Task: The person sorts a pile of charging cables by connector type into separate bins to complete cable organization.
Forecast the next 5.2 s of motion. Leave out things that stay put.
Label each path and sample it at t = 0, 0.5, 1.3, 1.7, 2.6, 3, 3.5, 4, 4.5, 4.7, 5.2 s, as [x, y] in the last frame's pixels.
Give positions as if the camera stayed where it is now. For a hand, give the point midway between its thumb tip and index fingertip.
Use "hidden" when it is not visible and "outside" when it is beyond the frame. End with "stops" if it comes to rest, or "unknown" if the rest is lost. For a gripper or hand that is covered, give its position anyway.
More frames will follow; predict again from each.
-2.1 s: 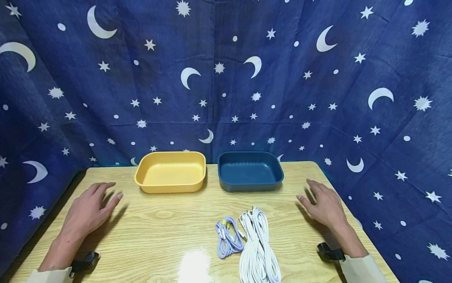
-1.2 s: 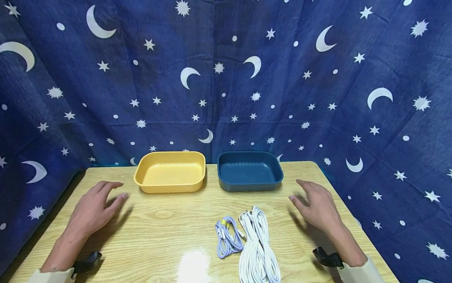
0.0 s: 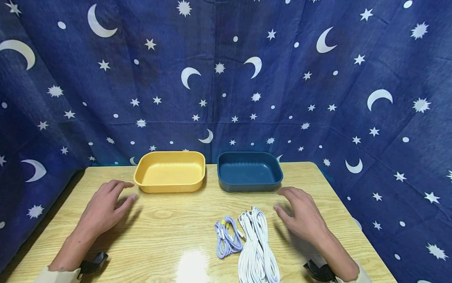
left hand: [134, 191] [137, 191] [149, 189] [152, 187] [160, 186] stops
right hand: [279, 201] [273, 205] [258, 215] [247, 219] [234, 241] [228, 243] [229, 245] [230, 247] [231, 247] [233, 247] [235, 244]

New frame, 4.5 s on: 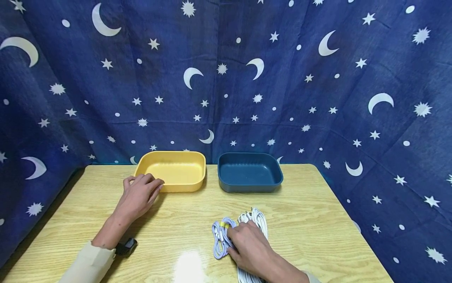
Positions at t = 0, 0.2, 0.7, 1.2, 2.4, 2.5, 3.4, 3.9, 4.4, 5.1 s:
lavender looped cable with yellow tie: [226, 229] [225, 230] [225, 230] [225, 230] [228, 222] [227, 221] [221, 209] [210, 196] [200, 187] [193, 174]
right hand: [231, 247] [233, 248] [235, 245] [231, 244] [232, 230] [232, 230] [228, 216] [219, 202] [210, 190] [201, 176]

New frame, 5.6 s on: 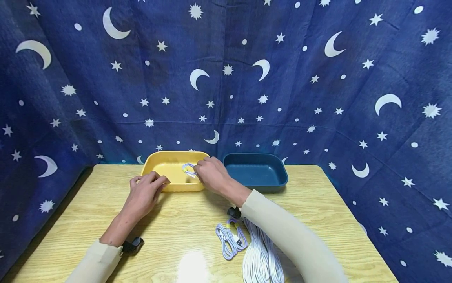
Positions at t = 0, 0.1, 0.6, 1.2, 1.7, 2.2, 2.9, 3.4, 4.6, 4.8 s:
right hand: [199, 174] [198, 174] [199, 174] [200, 173] [199, 174] [197, 174] [198, 182] [202, 190] [215, 213] [216, 216]

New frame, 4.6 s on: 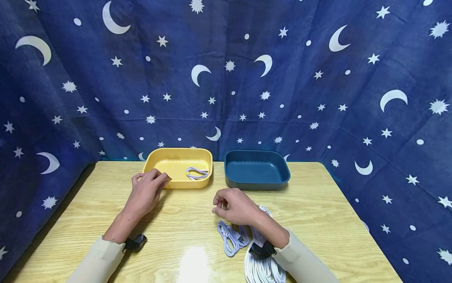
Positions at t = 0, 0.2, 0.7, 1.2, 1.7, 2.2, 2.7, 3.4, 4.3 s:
lavender bundled cable: [228, 239] [228, 239] [228, 239] [227, 241] [226, 244] [226, 244] [225, 244] [225, 242] [223, 221]
right hand: [216, 210] [218, 213] [222, 221] [227, 231] [228, 240] [227, 243] [225, 242] [224, 241] [225, 220]

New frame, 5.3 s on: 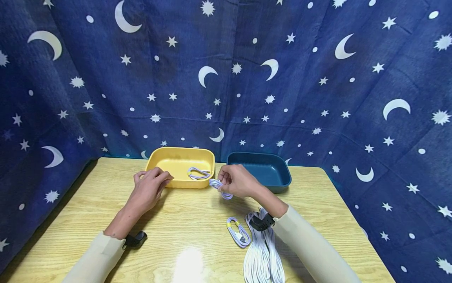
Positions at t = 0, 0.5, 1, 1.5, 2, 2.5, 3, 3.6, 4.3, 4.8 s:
lavender bundled cable: [221, 188] [214, 180] [207, 166] [199, 166] [196, 171] hidden hidden hidden hidden hidden
right hand: [221, 187] [216, 178] [208, 164] [200, 163] [198, 170] [200, 173] [203, 175] [210, 185] [219, 196] [225, 202]

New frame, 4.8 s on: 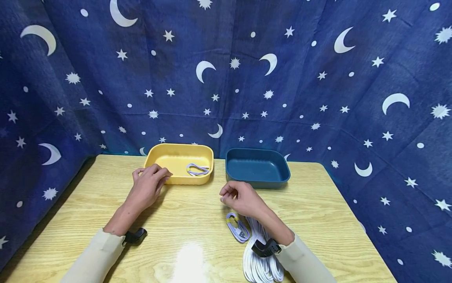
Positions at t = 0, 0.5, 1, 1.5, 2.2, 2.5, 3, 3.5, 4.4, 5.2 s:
lavender coiled cable with yellow tie: [238, 227] [238, 227] [238, 228] [238, 228] [237, 228] [236, 226] [231, 218] [226, 202] [213, 184] [203, 166]
right hand: [223, 199] [230, 208] [235, 213] [236, 217] [234, 218] [233, 215] [229, 207] [225, 192] [214, 173] [208, 158]

